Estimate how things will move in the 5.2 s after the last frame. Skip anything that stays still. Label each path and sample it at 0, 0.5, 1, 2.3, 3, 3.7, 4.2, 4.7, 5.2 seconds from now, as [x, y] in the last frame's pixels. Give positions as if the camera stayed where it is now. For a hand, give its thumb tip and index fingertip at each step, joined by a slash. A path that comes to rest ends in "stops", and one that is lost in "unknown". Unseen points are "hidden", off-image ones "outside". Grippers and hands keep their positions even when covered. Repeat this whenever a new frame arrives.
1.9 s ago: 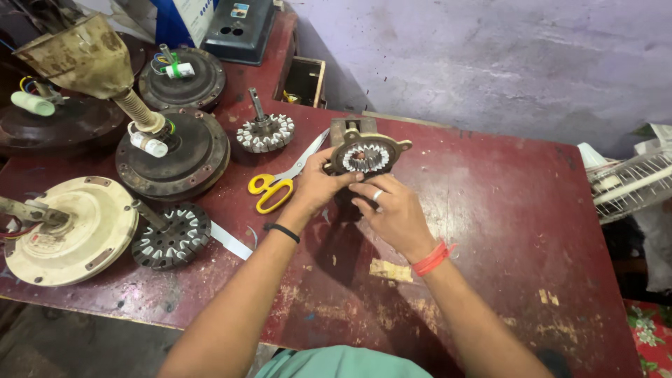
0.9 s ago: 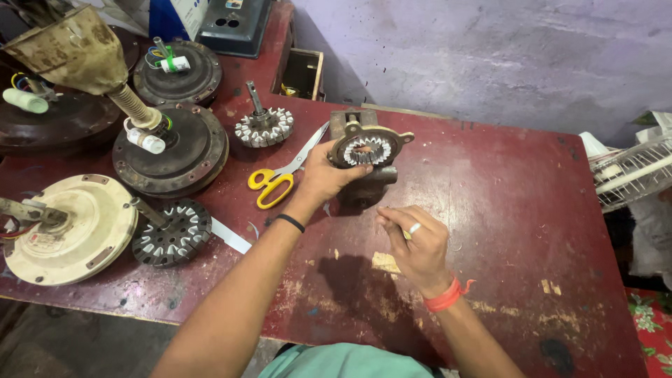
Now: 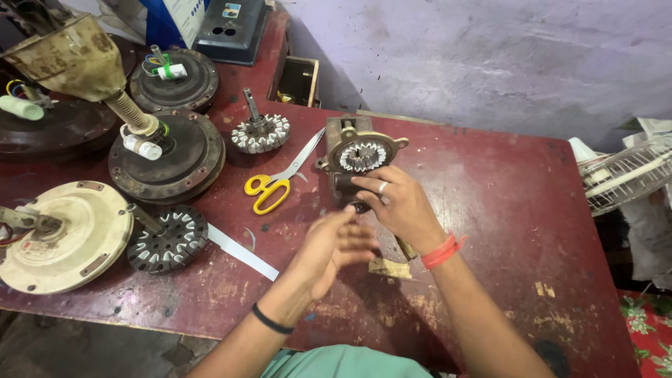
thin copper winding wire: [354, 184] [352, 178] [360, 174] [360, 170] [355, 170] [355, 166] [356, 167] [358, 172] [352, 189]
left hand: [344, 209]/[356, 216] [339, 171]/[353, 186] [350, 169]/[360, 194] [355, 168]/[361, 190] [350, 170]/[354, 183] [355, 165]/[364, 187] [352, 168]/[365, 186] [354, 174]/[364, 192] [346, 197]/[351, 215]
right hand: [361, 195]/[356, 180] [365, 181]/[362, 174] [365, 176]/[370, 171] [368, 174]/[363, 155] [361, 172]/[360, 151] [389, 162]/[403, 137] [368, 170]/[359, 145] [363, 171]/[357, 146] [364, 174]/[359, 153]

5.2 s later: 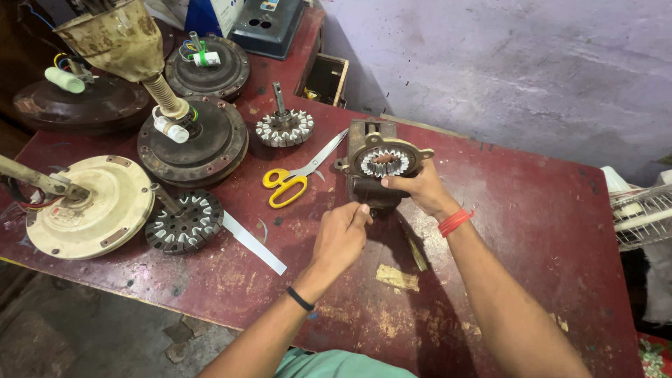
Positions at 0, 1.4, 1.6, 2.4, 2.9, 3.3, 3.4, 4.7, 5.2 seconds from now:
thin copper winding wire: [372, 197] [377, 169] [376, 168] [374, 179] [380, 176] [386, 174] [385, 174] hidden hidden
left hand: [365, 205]/[368, 224] [377, 171]/[381, 198] [377, 169]/[382, 196] [371, 182]/[373, 211] [374, 179]/[350, 130] [381, 178]/[380, 153] [382, 178]/[382, 154] [377, 181]/[378, 167] [378, 183]/[382, 167]
right hand: [385, 184]/[382, 161] [386, 177]/[381, 148] [385, 177]/[382, 148] [384, 182]/[379, 151] [386, 182]/[381, 153] [388, 182]/[385, 158] [388, 183]/[385, 162] [367, 270]/[363, 252] [423, 267]/[407, 243]

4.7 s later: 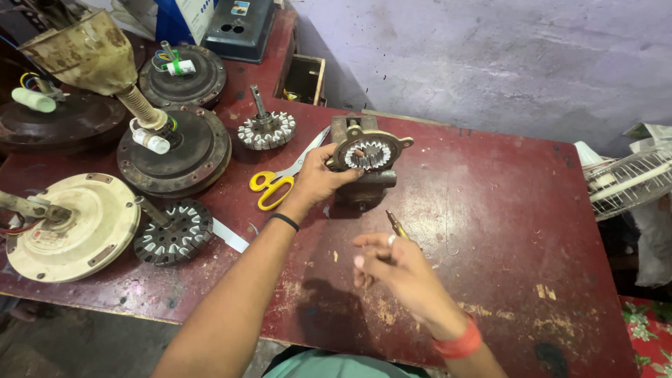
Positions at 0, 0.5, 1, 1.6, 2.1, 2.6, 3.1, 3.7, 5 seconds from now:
thin copper winding wire: hidden hidden hidden [379, 218] [377, 170] [368, 170] [358, 170] hidden [368, 185]
left hand: [362, 173]/[362, 159] [363, 175]/[365, 159] [360, 173]/[362, 155] [361, 176]/[362, 158] [363, 174]/[361, 158] [363, 173]/[361, 157] [357, 173]/[358, 146] [383, 183]/[359, 201] [367, 194]/[366, 210]
right hand: [359, 261]/[354, 244] [413, 252]/[395, 230] [349, 209]/[344, 198] [387, 229]/[384, 222] [385, 173]/[383, 165] [441, 198]/[443, 180] [364, 187]/[362, 171] [376, 190]/[363, 174] [370, 171]/[363, 138]

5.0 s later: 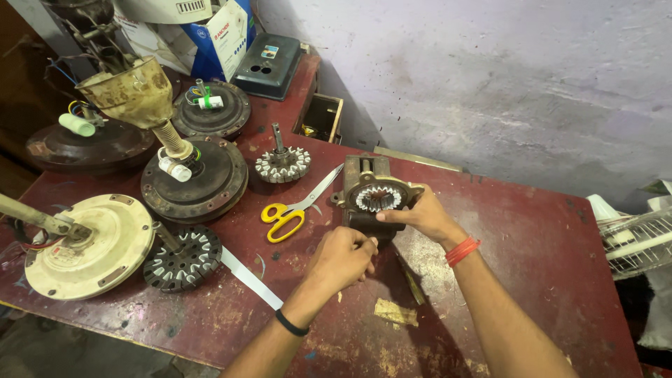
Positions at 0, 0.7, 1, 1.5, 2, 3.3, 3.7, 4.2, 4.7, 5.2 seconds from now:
thin copper winding wire: [376, 231] hidden hidden hidden hidden [381, 207] [376, 210] stops
left hand: [374, 241]/[372, 256] [376, 282]/[353, 266] [369, 209]/[347, 169] [368, 212]/[369, 191] [368, 216]/[371, 195] [371, 217]/[372, 202] [368, 218]/[373, 199] stops
right hand: [378, 218]/[373, 184] [378, 218]/[374, 192] [378, 215]/[373, 189] [378, 214]/[376, 196] [375, 237]/[389, 226] [381, 214]/[384, 206] [378, 220]/[378, 203] [379, 219]/[381, 208] [356, 236]/[361, 241] [338, 230]/[350, 237]

